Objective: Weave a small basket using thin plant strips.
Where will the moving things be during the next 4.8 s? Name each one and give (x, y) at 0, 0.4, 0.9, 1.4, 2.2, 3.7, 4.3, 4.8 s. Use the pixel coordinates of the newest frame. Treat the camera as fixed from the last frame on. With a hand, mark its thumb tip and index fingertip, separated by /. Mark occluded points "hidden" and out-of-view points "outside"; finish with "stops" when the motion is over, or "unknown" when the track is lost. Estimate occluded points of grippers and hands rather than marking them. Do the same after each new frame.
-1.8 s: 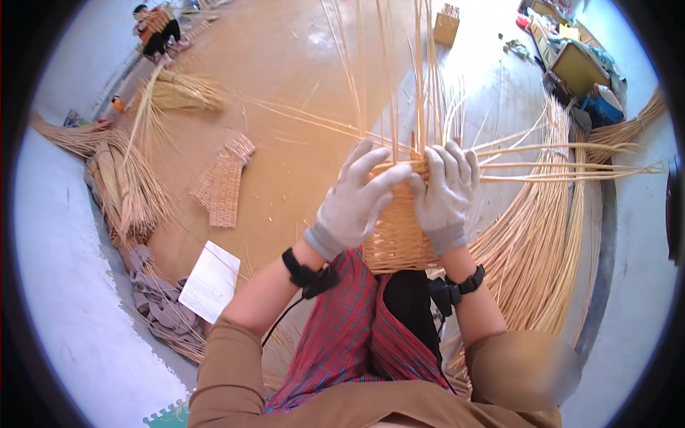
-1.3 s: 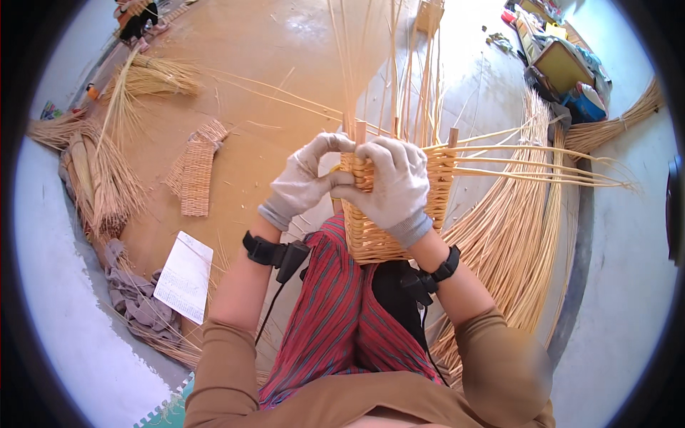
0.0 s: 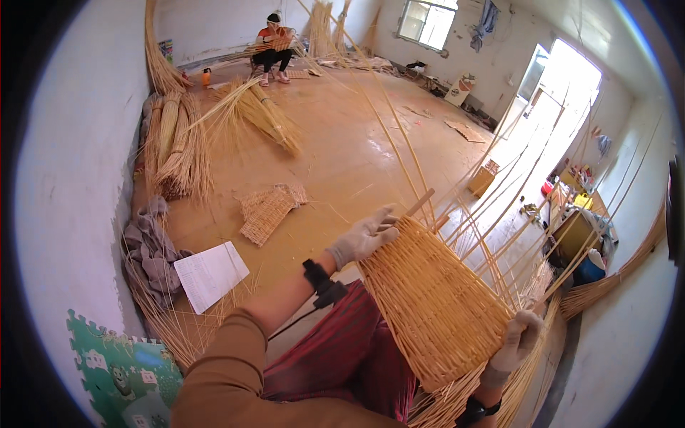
partly woven wicker basket: (437, 302) (451, 318) (461, 304) (366, 321) (382, 307) (381, 321) (381, 310) (384, 307)
left hand: (396, 232)/(394, 210) (434, 264)/(444, 240) (493, 320)/(525, 279) (386, 337)/(397, 314) (384, 338)/(406, 310) (402, 312)/(407, 279) (371, 314)/(387, 299) (377, 325)/(381, 312)
right hand: (515, 324)/(520, 314) (513, 375)/(520, 357) (508, 338)/(492, 319) (423, 313)/(425, 296) (409, 315)/(412, 304) (406, 230)/(410, 221) (399, 323)/(399, 314) (412, 317)/(414, 311)

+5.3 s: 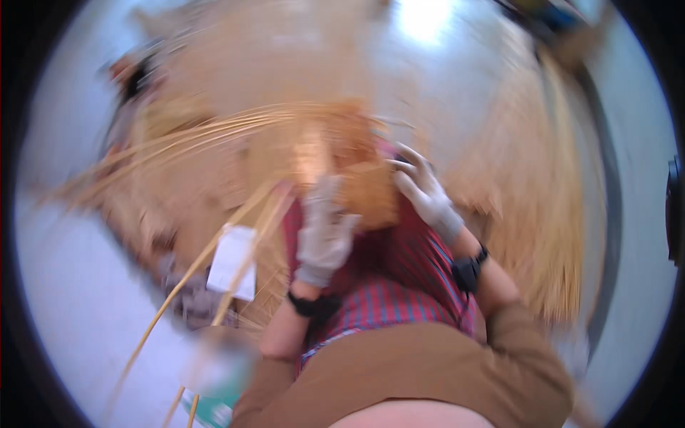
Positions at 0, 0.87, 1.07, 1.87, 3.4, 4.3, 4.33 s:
thin willow strip: hidden hidden (535, 290) (478, 165) (477, 160) (498, 152) (499, 154)
left hand: (351, 218)/(332, 182) (415, 251)/(411, 256) (427, 257)/(424, 260) (378, 242)/(381, 253) (383, 242)/(389, 250) (352, 194)/(325, 163) (350, 195)/(323, 162)
right hand: (402, 178)/(399, 156) (512, 286)/(514, 287) (542, 273)/(538, 269) (438, 185)/(439, 182) (433, 185)/(434, 182) (477, 147)/(480, 139) (474, 150)/(477, 143)

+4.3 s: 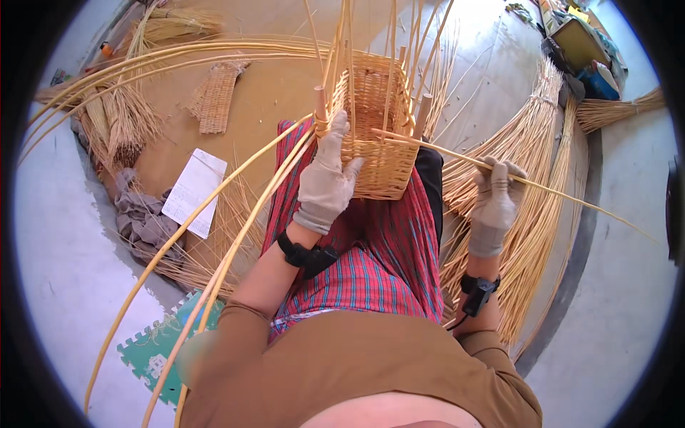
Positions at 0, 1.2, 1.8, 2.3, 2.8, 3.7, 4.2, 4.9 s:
partly woven wicker basket: (370, 132) (366, 131) (360, 128) (372, 130) (362, 120) (371, 123) (358, 124) (362, 121)
thin willow strip: (514, 178) (471, 124) (506, 123) (229, 146) (224, 82) (454, 54) stops
thin willow strip: hidden hidden hidden hidden hidden hidden (491, 298) (536, 238)
left hand: (358, 160)/(343, 115) (388, 134)/(381, 122) (409, 148)/(419, 106) (383, 122)/(375, 90) (318, 77)/(329, 82) (392, 154)/(393, 121) (361, 192)/(381, 165) (364, 194)/(380, 168)
right hand: (502, 166)/(506, 161) (465, 119)/(466, 117) (509, 135)/(493, 125) (451, 124)/(437, 98) (363, 124)/(389, 105) (393, 96)/(407, 90) (462, 314)/(471, 311) (504, 259)/(499, 254)

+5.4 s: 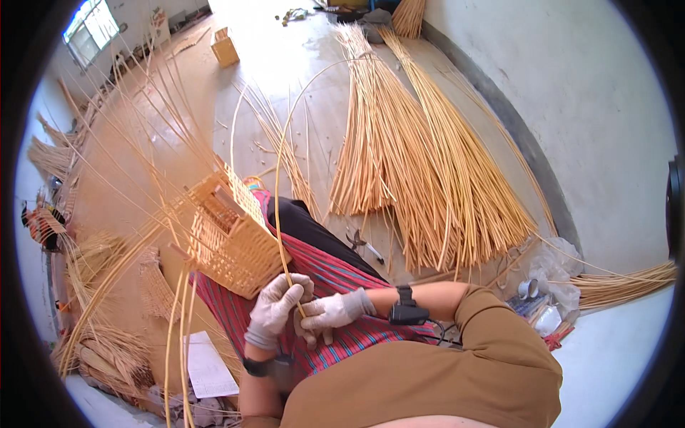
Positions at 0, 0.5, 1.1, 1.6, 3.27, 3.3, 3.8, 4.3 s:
thin willow strip: (280, 155) (117, 184) (316, 198) (323, 180) (296, 171) (287, 174) (226, 199) (294, 168)
left hand: (301, 286)/(308, 280) (252, 315)/(267, 301) (191, 327)/(174, 332) (194, 302)/(187, 293) (228, 239)/(229, 237) (228, 237)/(232, 238) (224, 233)/(229, 246) (232, 283)/(219, 276)
right hand: (298, 327)/(303, 335) (240, 280)/(206, 224) (313, 194)/(311, 185) (314, 179)/(316, 173) (271, 198)/(279, 193) (267, 195)/(275, 190) (221, 181)/(216, 147) (241, 313)/(215, 298)

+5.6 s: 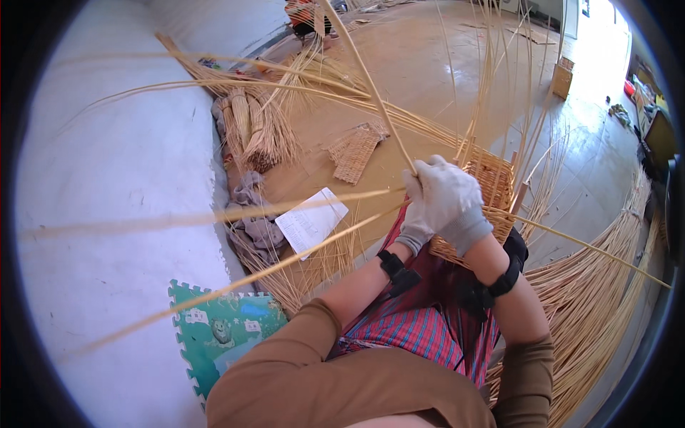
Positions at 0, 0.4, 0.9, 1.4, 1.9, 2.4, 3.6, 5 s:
left hand: (445, 205)/(440, 191) (451, 218)/(444, 204) (441, 214)/(465, 189) (452, 220)/(456, 196) (469, 222)/(456, 193) (468, 211)/(456, 197) (444, 201)/(434, 188) (434, 229)/(431, 197)
right hand: (409, 177)/(419, 179) (454, 238)/(446, 236) (430, 294)/(441, 286) (509, 237)/(515, 240) (508, 236)/(515, 238) (488, 155)/(491, 128) (549, 213)/(547, 209) (456, 142)/(461, 148)

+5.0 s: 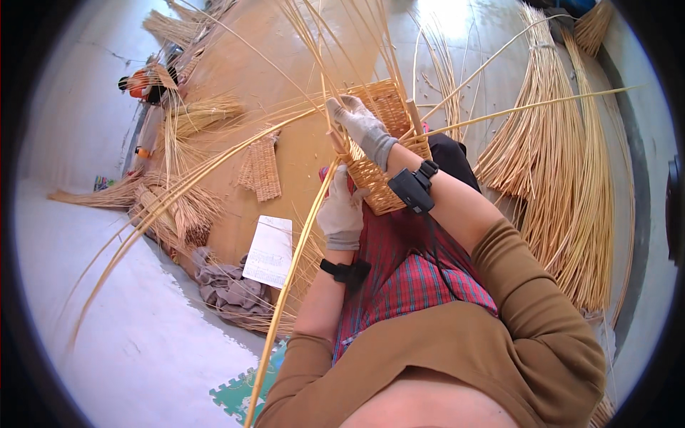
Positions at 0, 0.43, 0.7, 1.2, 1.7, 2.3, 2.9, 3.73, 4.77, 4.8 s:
left hand: (365, 189)/(341, 166) (363, 192)/(342, 168) (362, 194)/(341, 171) (366, 190)/(344, 173) (386, 151)/(387, 152) (385, 136)/(380, 137) (341, 174)/(333, 172) (356, 177)/(348, 152) (382, 161)/(361, 153) (382, 160)/(361, 153)
right hand: (327, 103)/(338, 102) (325, 111)/(334, 134) (308, 106)/(333, 140) (381, 137)/(365, 140) (449, 136)/(451, 135) (449, 116)/(448, 110) (376, 223)/(366, 204) (408, 249)/(406, 243) (389, 134)/(378, 124) (380, 116)/(367, 106)

